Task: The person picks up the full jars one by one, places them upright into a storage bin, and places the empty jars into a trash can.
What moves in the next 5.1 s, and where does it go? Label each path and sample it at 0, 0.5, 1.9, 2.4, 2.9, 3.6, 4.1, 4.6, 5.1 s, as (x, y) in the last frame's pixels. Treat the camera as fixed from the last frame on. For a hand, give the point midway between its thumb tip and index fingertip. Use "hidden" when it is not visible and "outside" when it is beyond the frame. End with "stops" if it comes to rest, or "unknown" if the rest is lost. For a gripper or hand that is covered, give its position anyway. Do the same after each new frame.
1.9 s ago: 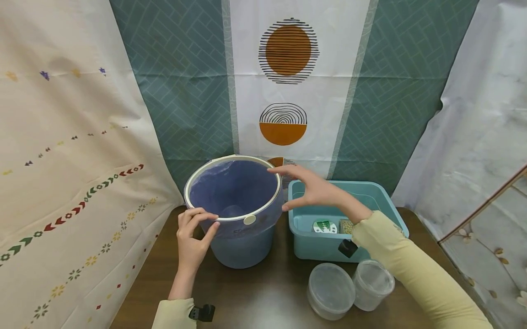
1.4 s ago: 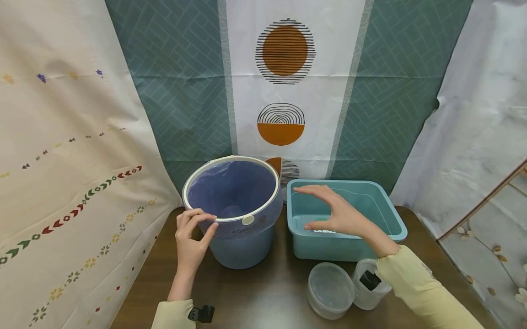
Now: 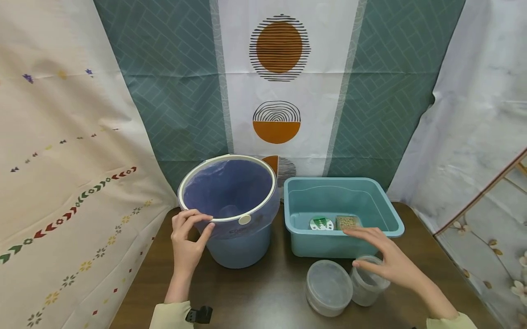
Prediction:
tall clear plastic jar: (368, 282) (368, 282) (370, 279) (371, 279) (373, 271) (354, 239) (329, 212) (295, 182) (257, 172)
right hand: (348, 249) (360, 256) (364, 274) (365, 273) (368, 265) (347, 232) (325, 203) (290, 173) (249, 164)

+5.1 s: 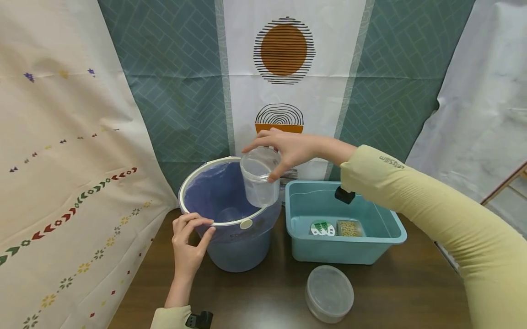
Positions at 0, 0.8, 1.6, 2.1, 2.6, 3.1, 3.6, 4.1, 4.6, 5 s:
tall clear plastic jar: (261, 176) (229, 185) (232, 212) hidden hidden hidden hidden hidden hidden hidden
right hand: (253, 168) (219, 176) (218, 179) (235, 184) (257, 207) (291, 253) (309, 267) (316, 273) (319, 282) (320, 290)

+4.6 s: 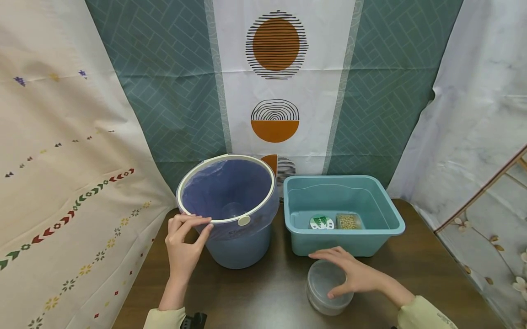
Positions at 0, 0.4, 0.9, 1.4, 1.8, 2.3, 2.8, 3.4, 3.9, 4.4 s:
wide clear plastic jar: (329, 287) (329, 287) (328, 289) (327, 289) (324, 286) (323, 263) (308, 232) (275, 190) (237, 173) (222, 180)
right hand: (317, 276) (319, 284) (319, 287) (319, 286) (316, 281) (317, 259) (302, 226) (267, 185) (227, 168) (211, 176)

